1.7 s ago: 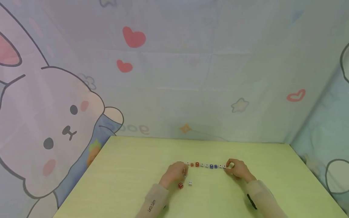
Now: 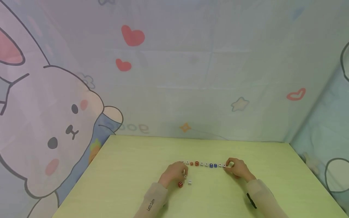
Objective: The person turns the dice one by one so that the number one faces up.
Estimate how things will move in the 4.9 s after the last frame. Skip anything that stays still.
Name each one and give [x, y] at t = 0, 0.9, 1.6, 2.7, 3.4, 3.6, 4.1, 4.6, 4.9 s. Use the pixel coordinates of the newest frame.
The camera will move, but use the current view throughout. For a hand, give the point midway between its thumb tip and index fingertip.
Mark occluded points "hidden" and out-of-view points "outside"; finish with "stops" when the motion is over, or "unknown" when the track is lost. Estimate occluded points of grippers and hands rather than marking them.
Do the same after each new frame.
small white die: [185, 177] [183, 176] [183, 167] hidden hidden hidden hidden hidden hidden
left hand: [183, 174] [180, 172] [180, 164] [187, 164] [187, 171] [187, 174] stops

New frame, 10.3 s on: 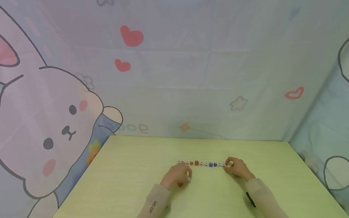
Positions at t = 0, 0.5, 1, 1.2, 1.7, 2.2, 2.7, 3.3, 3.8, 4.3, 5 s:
small white die: [189, 179] [188, 178] [188, 178] [188, 178] [188, 178] [190, 178] [190, 178] [191, 178] [189, 177] [188, 177] [190, 169]
left hand: [188, 175] [186, 174] [187, 173] [187, 174] [187, 176] [189, 174] [188, 175] [189, 174] [186, 172] [187, 174] [189, 165]

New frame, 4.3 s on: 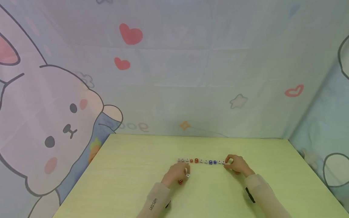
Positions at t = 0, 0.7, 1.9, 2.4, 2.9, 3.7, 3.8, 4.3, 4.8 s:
small white die: [188, 175] [190, 167] stops
red die: [181, 182] [181, 182] [181, 182] [180, 182] [182, 181] [185, 178] stops
left hand: [187, 172] [189, 163] [186, 164] [180, 173] [181, 175] [184, 174] stops

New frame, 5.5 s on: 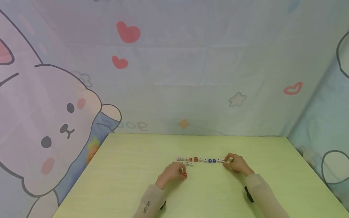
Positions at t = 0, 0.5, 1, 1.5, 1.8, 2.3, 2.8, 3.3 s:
red die: [185, 175] [195, 166] [196, 164] stops
left hand: [184, 171] [194, 163] [194, 160] stops

